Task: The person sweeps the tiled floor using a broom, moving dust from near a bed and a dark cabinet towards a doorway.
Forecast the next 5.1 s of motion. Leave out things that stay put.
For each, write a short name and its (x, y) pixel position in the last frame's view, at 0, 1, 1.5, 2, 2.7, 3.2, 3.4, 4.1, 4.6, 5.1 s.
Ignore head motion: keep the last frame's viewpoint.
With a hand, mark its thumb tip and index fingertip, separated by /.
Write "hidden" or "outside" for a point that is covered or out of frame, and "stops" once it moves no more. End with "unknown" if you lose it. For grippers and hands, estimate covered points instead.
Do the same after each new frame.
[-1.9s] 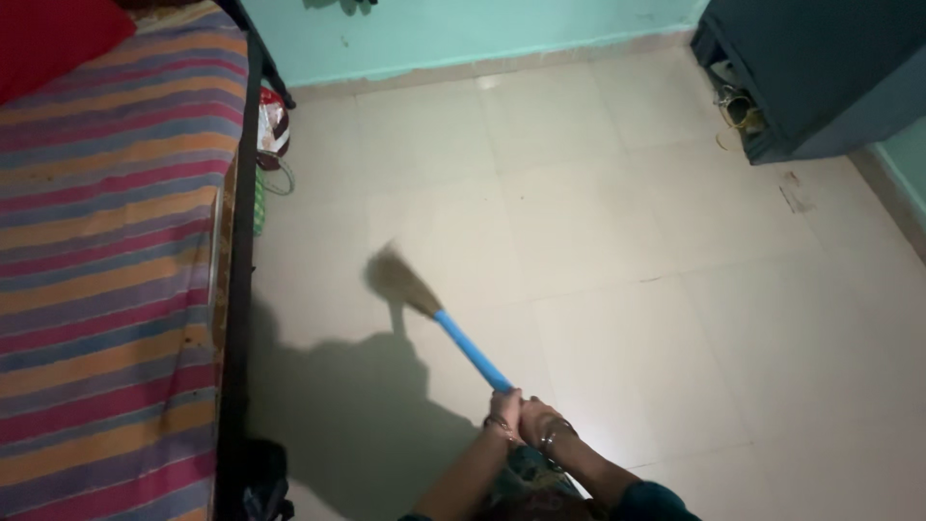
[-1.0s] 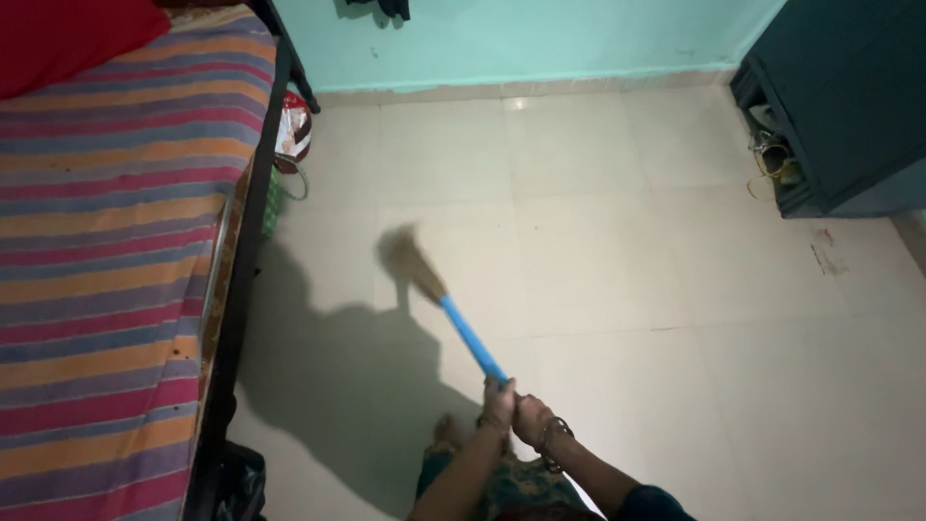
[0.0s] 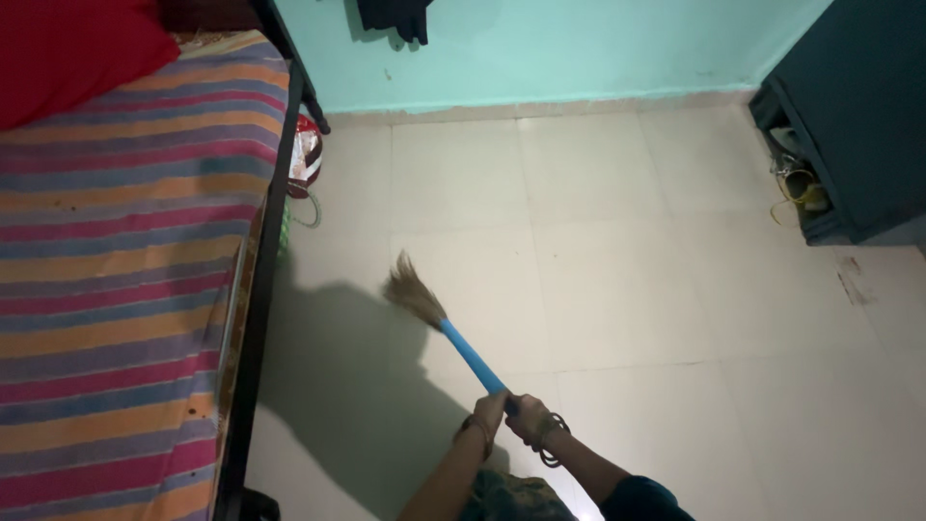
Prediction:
grass broom with blue handle: (454, 337) (466, 297) (584, 263) (457, 238) (441, 179) (536, 179) (530, 147) (569, 162) (480, 139) (584, 187)
left hand: (510, 385)/(511, 395) (498, 329)/(501, 345) (499, 297)/(497, 307) (479, 269)/(481, 286) (479, 221)/(473, 234) (480, 187)/(479, 200) (486, 168)/(478, 173) (520, 166)/(516, 180) (491, 179)/(488, 181) (555, 214)/(551, 219)
right hand: (509, 412)/(512, 413) (509, 362)/(512, 353) (562, 320)/(567, 322) (498, 294)/(502, 290) (467, 238)/(471, 239) (519, 215)/(524, 220) (499, 193)/(514, 190) (548, 203)/(550, 211) (534, 182)/(540, 183) (638, 197)/(643, 200)

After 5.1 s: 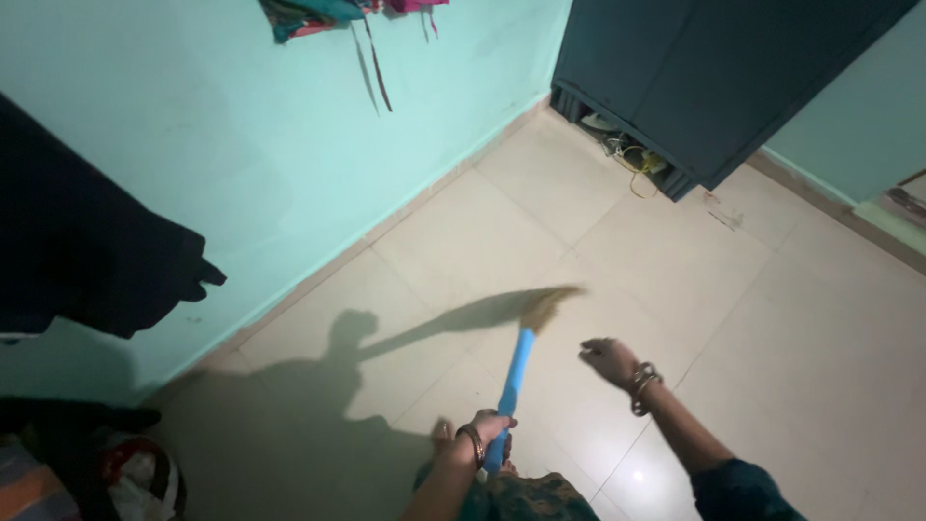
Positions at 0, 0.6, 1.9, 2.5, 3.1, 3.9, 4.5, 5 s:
grass broom with blue handle: (518, 365) (429, 332) (532, 273) (526, 239) (591, 208) (714, 242) (727, 313) (669, 376)
left hand: (512, 422)/(510, 425) (443, 387)/(439, 388) (497, 319)/(497, 306) (521, 285)/(518, 282) (584, 252)/(582, 249) (699, 288)/(692, 300) (648, 288)/(649, 295) (608, 272)/(611, 278)
right hand: (582, 356)/(584, 347) (622, 390)/(620, 385) (601, 323)/(600, 323) (638, 307)/(638, 307) (651, 312)/(647, 314) (689, 283)/(676, 292) (691, 360)/(711, 355) (642, 415)/(647, 421)

